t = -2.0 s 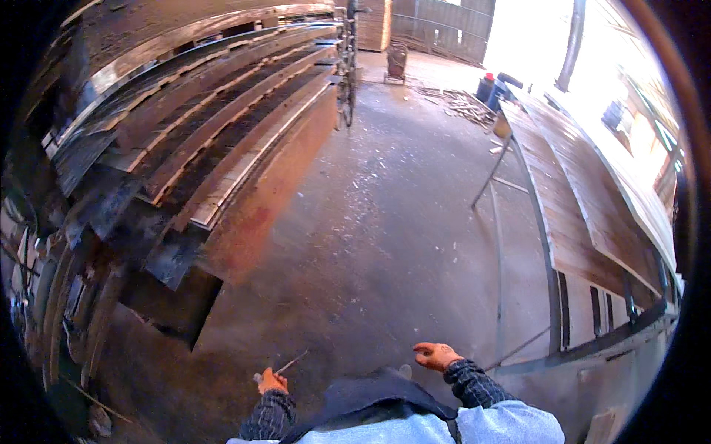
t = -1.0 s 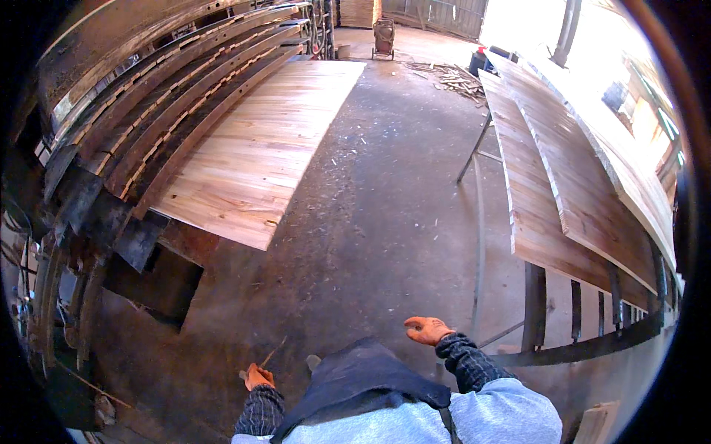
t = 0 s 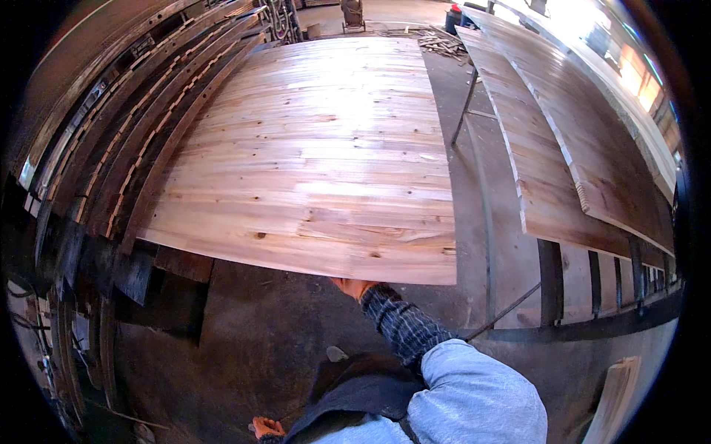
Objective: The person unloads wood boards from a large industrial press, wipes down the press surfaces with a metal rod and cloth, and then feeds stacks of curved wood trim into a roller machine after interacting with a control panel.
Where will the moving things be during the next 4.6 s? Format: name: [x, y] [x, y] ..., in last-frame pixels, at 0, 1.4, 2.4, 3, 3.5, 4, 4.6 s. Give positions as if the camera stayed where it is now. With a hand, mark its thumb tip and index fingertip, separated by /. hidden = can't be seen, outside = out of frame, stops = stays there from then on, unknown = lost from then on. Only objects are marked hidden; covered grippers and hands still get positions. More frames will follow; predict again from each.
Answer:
large glued wood panel: [317, 155] [332, 168] [287, 171] [294, 176] [347, 188] [389, 189] [432, 179]
long metal rod: hidden hidden hidden hidden [272, 392] [284, 395] [291, 407]
left hand: [251, 415]/[264, 419] [268, 399]/[273, 402] [262, 420]/[266, 423] [269, 413]/[272, 416] [274, 383]/[279, 386] [275, 388]/[281, 391] [283, 415]/[286, 413]
right hand: [351, 252]/[334, 254] [451, 276]/[445, 276] [202, 261]/[185, 250] [337, 289]/[302, 283] [486, 297]/[471, 285] [448, 314]/[446, 282] [291, 300]/[285, 284]

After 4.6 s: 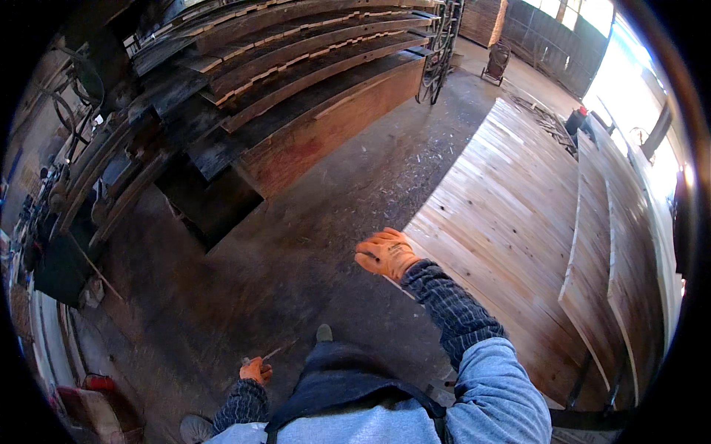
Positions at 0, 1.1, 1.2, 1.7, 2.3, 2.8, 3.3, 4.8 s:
large glued wood panel: [522, 233] [554, 303] [554, 303] [554, 303] [554, 303] [554, 303] hidden hidden
long metal rod: [270, 355] [278, 356] [283, 354] [325, 298] [374, 138] [396, 102] [421, 88] [446, 78]
left hand: [259, 357]/[261, 358] [274, 358]/[275, 360] [276, 354]/[276, 357] [312, 310]/[313, 311] [334, 177]/[338, 172] [377, 143]/[378, 137] [431, 120]/[426, 114] [475, 86]/[468, 84]
right hand: [365, 260]/[364, 245] [488, 352]/[497, 357] [490, 355]/[499, 359] [467, 325]/[471, 326] [390, 176]/[381, 181] [393, 107]/[390, 105] [416, 82]/[412, 81] [423, 68]/[425, 71]

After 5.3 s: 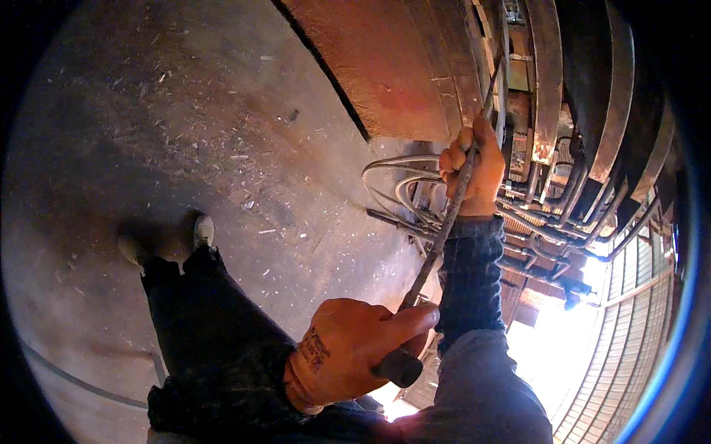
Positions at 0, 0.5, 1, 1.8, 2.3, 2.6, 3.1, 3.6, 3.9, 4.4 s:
long metal rod: [463, 183] [449, 183] [416, 189] [432, 164] [429, 343] hidden hidden hidden hidden hidden
left hand: [418, 350]/[436, 309] [384, 327]/[400, 302] [307, 345]/[322, 320] [231, 409]/[227, 396] unknown
right hand: [486, 120]/[476, 118] [478, 127]/[465, 118] [442, 137]/[428, 136] [432, 106]/[412, 103] [482, 201]/[447, 161] unknown

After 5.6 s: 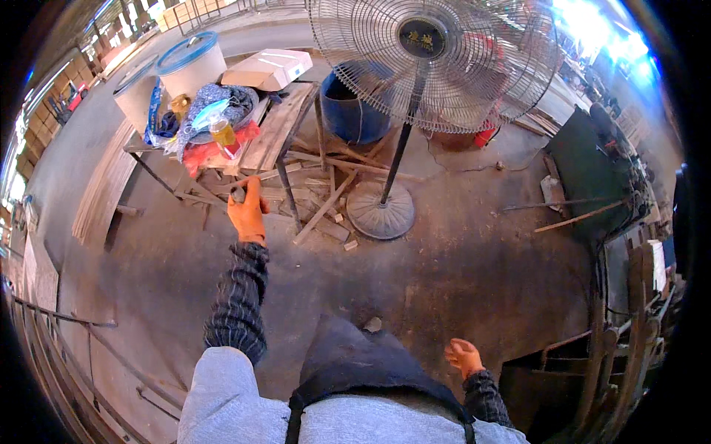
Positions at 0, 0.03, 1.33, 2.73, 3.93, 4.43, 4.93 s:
long wooden stick: [580, 218] [580, 218] [580, 218] [580, 218] [612, 218] [596, 216] [626, 215]
left hand: [254, 180]/[257, 182] [256, 176]/[258, 177] [461, 229]/[448, 213] [584, 238]/[579, 238] [610, 220]/[610, 213] [602, 221]/[599, 221] [639, 185]/[638, 184]
right hand: [454, 344]/[452, 341] [457, 338]/[455, 336] [448, 379]/[449, 381] [558, 313]/[548, 323] [618, 298]/[616, 303] [617, 264]/[613, 270] [630, 230]/[637, 228]

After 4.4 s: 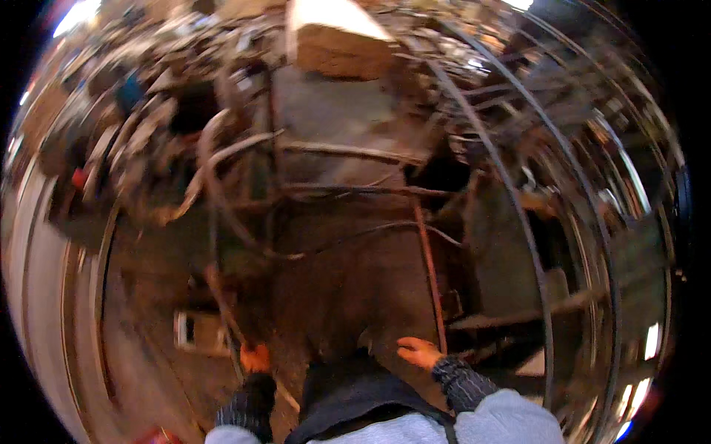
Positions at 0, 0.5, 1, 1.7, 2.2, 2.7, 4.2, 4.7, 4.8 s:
long wooden stick: [247, 346] [233, 261] [412, 152] [541, 146] [567, 129] [541, 134] [231, 299] [204, 294] [194, 300]
left hand: [258, 338]/[255, 334] [122, 247]/[121, 240] [86, 213]/[74, 215] [531, 89]/[551, 85] [578, 88]/[583, 80] [529, 83]/[536, 83] [245, 324]/[231, 318] [229, 283]/[215, 276] [223, 292]/[209, 289]
right hand: [399, 352]/[399, 342] [315, 305]/[314, 263] [528, 160]/[529, 130] [584, 149]/[591, 128] [596, 143]/[601, 130] [575, 140]/[580, 124] [368, 243]/[359, 231] [440, 243]/[439, 240] [440, 234]/[438, 232]

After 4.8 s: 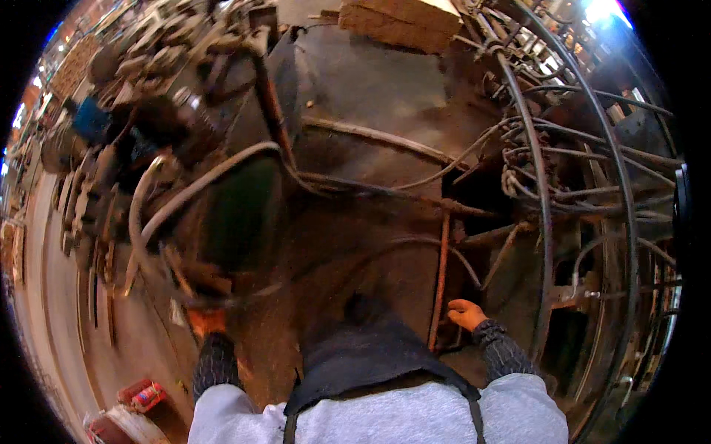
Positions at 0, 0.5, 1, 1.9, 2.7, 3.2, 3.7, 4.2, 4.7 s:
left hand: [207, 307]/[196, 302] [287, 308]/[284, 306] [283, 172]/[283, 174] [332, 50]/[325, 55] [321, 37]/[317, 44] [328, 40]/[325, 49] [334, 25]/[318, 29] [272, 5]/[254, 3] [269, 10]/[252, 5]
right hand: [450, 314]/[451, 305] [431, 209]/[444, 189] [435, 139]/[444, 141] [432, 73]/[436, 80] [405, 51]/[410, 59] [412, 46]/[415, 55] [427, 53]/[428, 58] [385, 15]/[385, 17] [355, 10]/[354, 13]

